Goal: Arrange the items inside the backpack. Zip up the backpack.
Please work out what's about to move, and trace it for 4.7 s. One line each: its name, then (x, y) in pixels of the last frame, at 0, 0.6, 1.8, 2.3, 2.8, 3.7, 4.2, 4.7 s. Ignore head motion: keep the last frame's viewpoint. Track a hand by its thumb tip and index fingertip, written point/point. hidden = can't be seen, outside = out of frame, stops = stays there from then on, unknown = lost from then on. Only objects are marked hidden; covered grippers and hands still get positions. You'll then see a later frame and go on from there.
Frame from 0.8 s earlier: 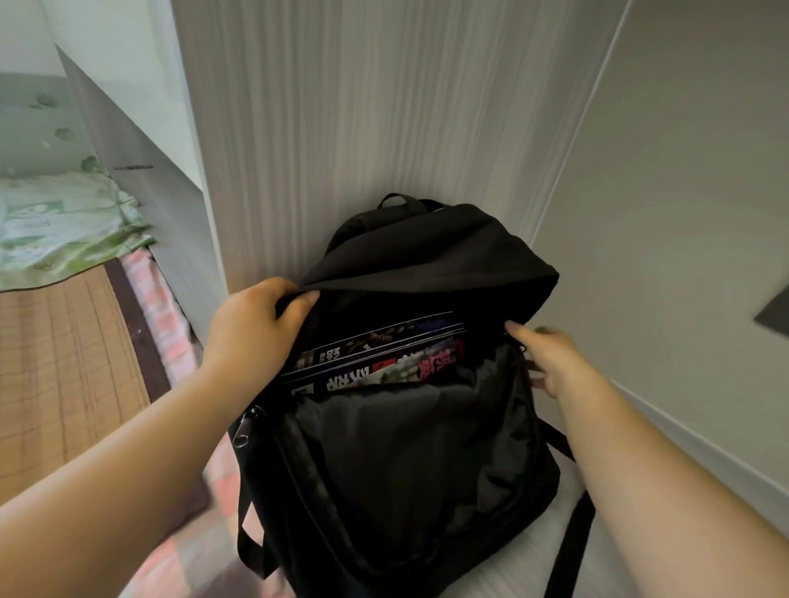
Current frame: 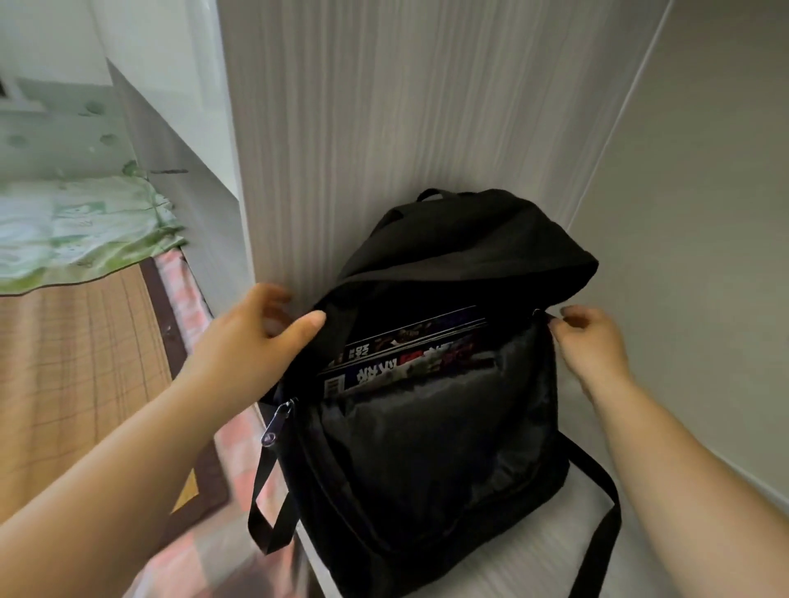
black Nike backpack: (425, 388) (431, 399) (393, 401) (410, 390) (444, 399) (428, 365) (440, 365) (437, 374)
left hand: (319, 298)/(297, 301) (284, 397)/(296, 430) (326, 394)/(326, 357) (400, 304)/(369, 317) (535, 231)/(525, 219) (493, 201)/(521, 198) (587, 304)/(571, 275) (552, 293)/(556, 292)
right hand: (551, 316)/(554, 311) (260, 469)/(297, 433) (426, 226)/(443, 255) (468, 220)/(480, 230) (574, 346)/(571, 349) (558, 299)/(567, 321) (583, 282)/(586, 305) (536, 344)/(539, 309)

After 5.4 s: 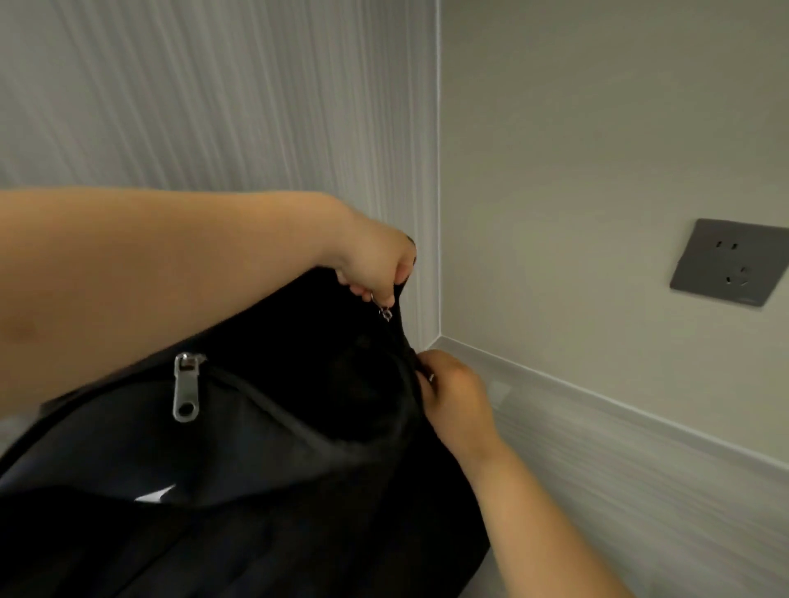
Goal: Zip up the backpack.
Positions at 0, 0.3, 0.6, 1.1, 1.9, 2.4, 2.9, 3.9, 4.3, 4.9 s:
black Nike backpack: (265, 462) (229, 435) (209, 449) (178, 470) (147, 505) (95, 544) (69, 557) (61, 590) (97, 564) outside
left hand: (388, 303)/(392, 287) (344, 192)/(344, 171) (339, 206)/(333, 183) (155, 175)/(101, 143) outside (56, 339)/(67, 304) (68, 349)/(68, 309) (77, 356)/(76, 320) (88, 325)/(94, 297) (81, 344)/(84, 282)
right hand: (408, 365)/(411, 365) (422, 380)/(425, 382) (322, 261)/(341, 240) (317, 251)/(336, 204) (321, 261)/(320, 231) (56, 280)/(20, 239) (155, 284)/(154, 281) (100, 305)/(87, 307) (201, 312)/(168, 275) (119, 283)/(113, 272)

